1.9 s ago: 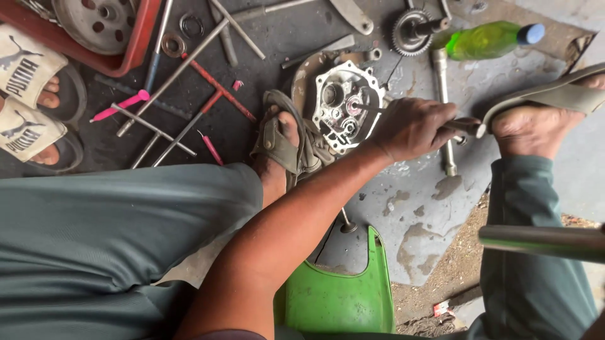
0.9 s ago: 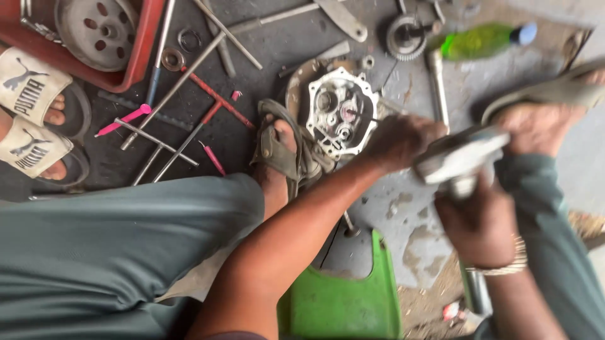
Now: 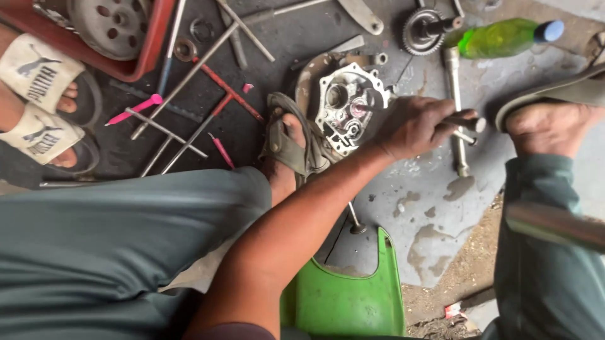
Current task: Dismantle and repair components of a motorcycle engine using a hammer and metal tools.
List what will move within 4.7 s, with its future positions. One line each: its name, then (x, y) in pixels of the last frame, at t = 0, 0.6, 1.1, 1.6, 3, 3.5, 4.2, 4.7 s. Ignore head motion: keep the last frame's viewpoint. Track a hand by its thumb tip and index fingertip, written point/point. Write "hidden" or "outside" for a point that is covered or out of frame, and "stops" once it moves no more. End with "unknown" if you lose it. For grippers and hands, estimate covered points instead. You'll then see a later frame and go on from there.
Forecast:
steel hammer with metal handle: (562, 227) (551, 243) (514, 207) (483, 197) (539, 216) stops
shiny steel punch rod: (421, 116) (417, 124) (416, 132) (408, 89) (442, 184) (470, 201) (477, 228) (474, 217)
small pink plastic scrap: hidden hidden hidden hidden (458, 110) (452, 144) (444, 198) (431, 187)
left hand: (467, 124)/(456, 122) (466, 133)/(452, 129) (461, 139)/(447, 136) (441, 84)/(421, 101) (418, 241)/(413, 230) (561, 261)/outside (476, 237)/(478, 219) (462, 228)/(470, 207)
right hand: (545, 115)/(540, 94) (449, 192)/(466, 171) (482, 200)/(503, 170) (463, 183)/(470, 178) (462, 173)/(433, 168) (469, 200)/(449, 185) (460, 228)/(456, 207) (463, 226)/(459, 206)

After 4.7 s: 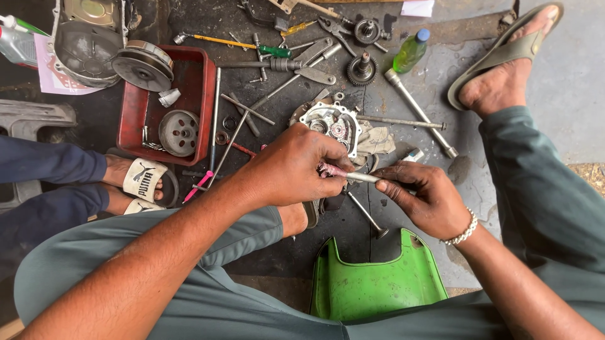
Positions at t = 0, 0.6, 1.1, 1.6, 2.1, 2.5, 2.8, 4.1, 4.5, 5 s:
shiny steel punch rod: (369, 178) (371, 177) (371, 181) (374, 177) (389, 166) (427, 157) (423, 158) hidden hidden hidden
small pink plastic scrap: (329, 170) (326, 168) (325, 171) (324, 168) (315, 152) (314, 146) hidden (346, 153) (340, 149) (344, 145)
left hand: (340, 182)/(345, 170) (338, 180)/(342, 169) (336, 184)/(339, 174) (334, 183)/(337, 170) (326, 169)/(328, 156) (326, 141)/(330, 138) (324, 147)/(332, 140) (338, 150)/(343, 149) (336, 148)/(339, 148) (340, 145)/(343, 143)
right hand: (379, 190)/(376, 178) (385, 187)/(382, 178) (389, 190)/(384, 189) (387, 185)/(383, 182) (404, 174)/(403, 168) (433, 173)/(433, 170) (422, 162)/(426, 161) (347, 158)/(348, 147) (349, 158)/(349, 149) (356, 148)/(353, 143)

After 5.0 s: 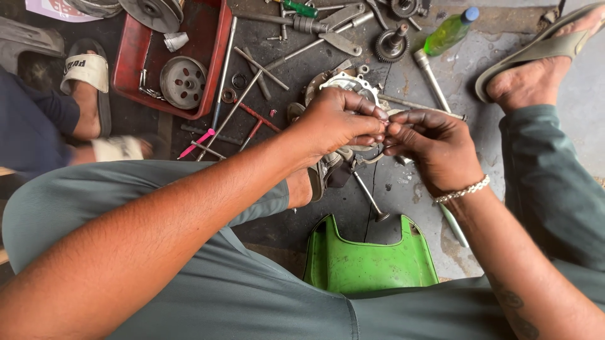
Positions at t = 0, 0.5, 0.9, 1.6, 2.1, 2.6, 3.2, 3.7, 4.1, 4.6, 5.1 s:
steel hammer with metal handle: (448, 217) (448, 217) (448, 217) (448, 217) (448, 217) (448, 217) (448, 217) (519, 88) (519, 87) (523, 88) (513, 92)
shiny steel punch rod: hidden hidden hidden (416, 154) (421, 161) (439, 158) (453, 149) (477, 156) stops
small pink plastic scrap: (386, 124) (387, 110) (378, 110) (277, 117) (287, 114) (281, 110) (294, 111) stops
left hand: (381, 123)/(382, 121) (378, 111)/(380, 109) (373, 112)/(373, 107) (280, 118)/(275, 115) (277, 110)/(273, 105) (284, 106)/(276, 105) (369, 94)/(369, 88) (371, 109)/(369, 101) (373, 106)/(372, 103) (368, 107)/(370, 103) (365, 88)/(363, 60)
right hand: (398, 129)/(394, 123) (387, 122)/(390, 109) (380, 121)/(382, 112) (400, 158)/(399, 144) (410, 165)/(410, 152) (431, 176)/(446, 172) (436, 163)/(454, 160) (433, 173)/(444, 162) (435, 173)/(445, 161) stops

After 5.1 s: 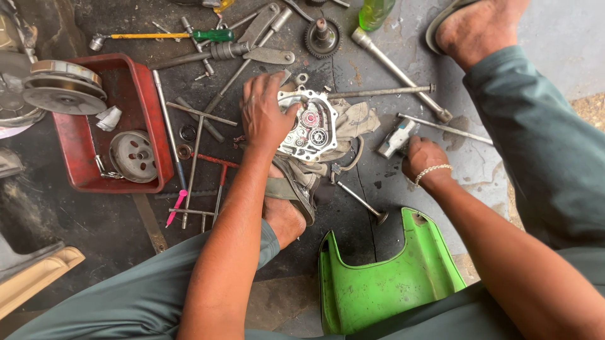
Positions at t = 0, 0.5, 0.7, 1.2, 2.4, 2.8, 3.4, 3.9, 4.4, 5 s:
steel hammer with metal handle: (403, 146) (406, 169) (403, 172) (383, 170) (253, 145) (234, 152) (296, 125) (215, 162) (206, 164) (265, 144)
long dark steel bolt: (381, 92) (381, 92) (403, 94) (374, 95) (362, 94) (362, 98) (357, 92) (355, 94) (355, 100) (356, 99)
left hand: (296, 105)/(282, 77) (396, 103)/(399, 85) (420, 90)/(423, 82) (398, 88)/(376, 89) (382, 89)/(366, 90) (381, 91)/(364, 95) (369, 88)/(357, 90) (366, 88)/(354, 93) (365, 94)/(355, 96) (363, 96)/(355, 101)
right hand: (410, 157)/(416, 145) (397, 167)/(413, 152) (396, 166)/(410, 160) (390, 162)/(403, 154) (412, 103)/(429, 79) (404, 105)/(418, 77) (438, 93)/(450, 87) (381, 106)/(400, 80) (380, 111)/(402, 84) (417, 108)/(425, 107)

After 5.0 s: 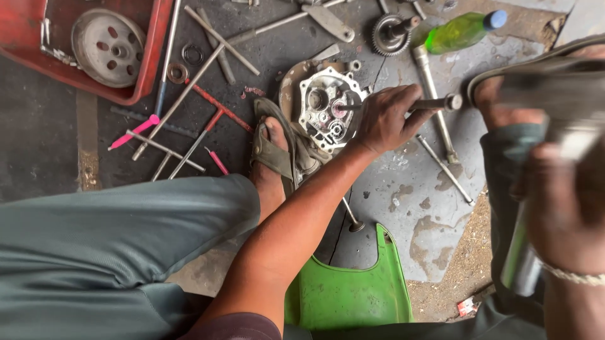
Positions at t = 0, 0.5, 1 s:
steel hammer with metal handle: (562, 146) (557, 156) (575, 188)
long dark steel bolt: (400, 105) (410, 109) (405, 195)
left hand: (435, 108)/(414, 109) (452, 113)/(426, 112) (427, 228)/(409, 210)
right hand: (539, 155)/(532, 156) (547, 156)/(534, 157) (574, 182)/(568, 159)

